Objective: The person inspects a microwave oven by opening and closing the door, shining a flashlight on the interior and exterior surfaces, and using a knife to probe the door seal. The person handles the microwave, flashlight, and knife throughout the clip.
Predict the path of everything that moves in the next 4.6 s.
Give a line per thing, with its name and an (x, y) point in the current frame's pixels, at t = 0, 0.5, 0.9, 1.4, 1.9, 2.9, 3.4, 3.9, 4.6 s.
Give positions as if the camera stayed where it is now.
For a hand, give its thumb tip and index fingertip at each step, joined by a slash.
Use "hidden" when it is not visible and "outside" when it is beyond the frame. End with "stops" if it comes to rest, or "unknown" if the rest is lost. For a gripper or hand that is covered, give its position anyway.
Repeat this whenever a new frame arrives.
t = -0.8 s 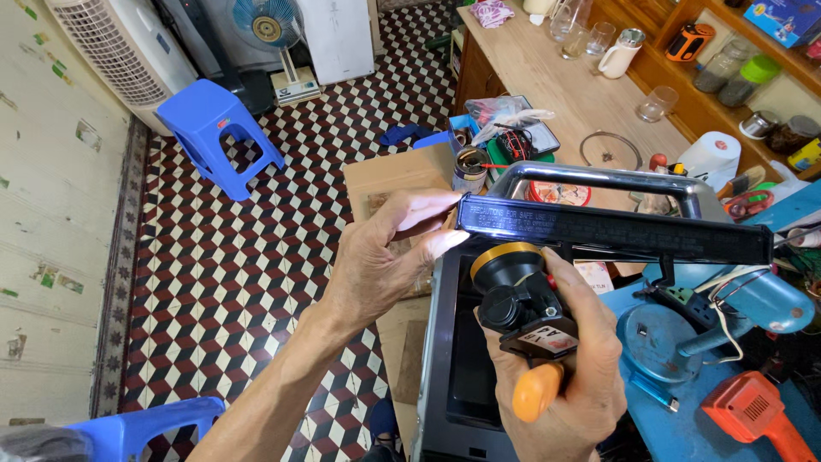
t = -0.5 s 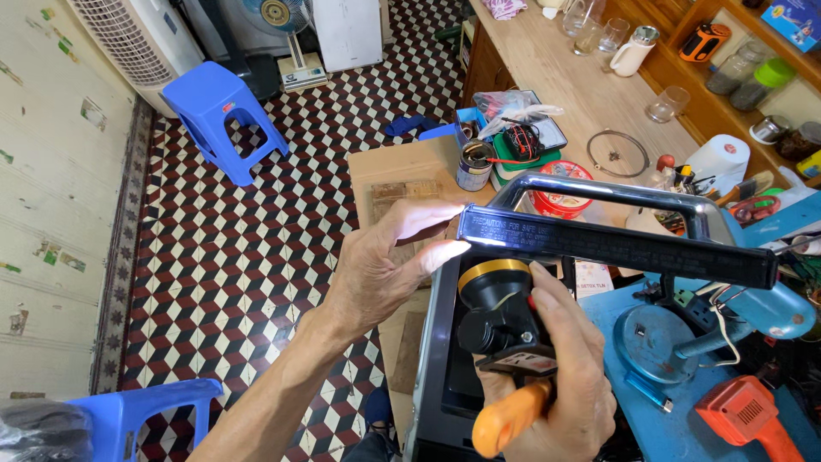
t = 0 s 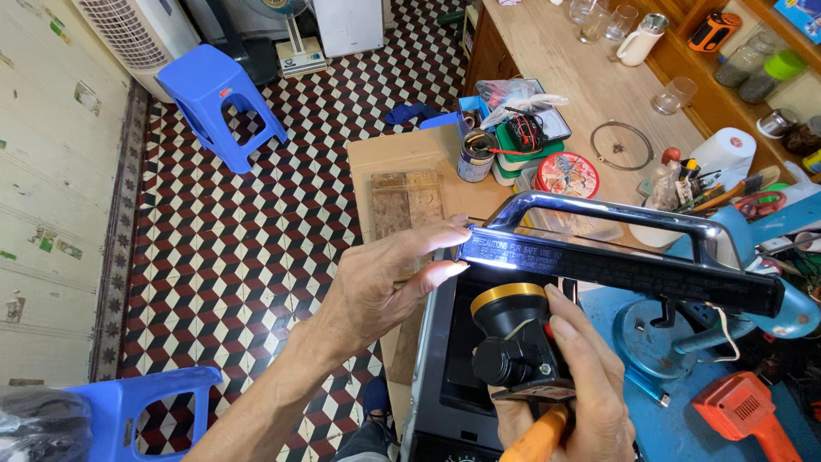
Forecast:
black microwave door with chrome handle: (618, 269) (615, 281) (620, 285) (622, 284) (612, 289) (613, 288) (613, 293) (609, 292) (607, 295)
black and gold flashlight with orange-handled knife: (518, 346) (523, 352) (527, 354) (569, 350) (539, 348) (492, 370) (475, 379) (476, 383) (490, 405)
left hand: (456, 275)/(458, 233) (446, 283)/(464, 249) (448, 290)/(464, 250) (445, 291)/(476, 250) (454, 293)/(453, 235) (447, 296)/(448, 222) (447, 293)/(443, 223) (441, 292)/(434, 225) (441, 289)/(438, 232)
right hand: (489, 362)/(568, 318) (489, 372)/(575, 332) (494, 366)/(578, 333) (526, 359)/(597, 304) (496, 356)/(582, 322) (474, 397)/(541, 344) (457, 417)/(514, 357) (455, 420)/(516, 364) (462, 431)/(532, 389)

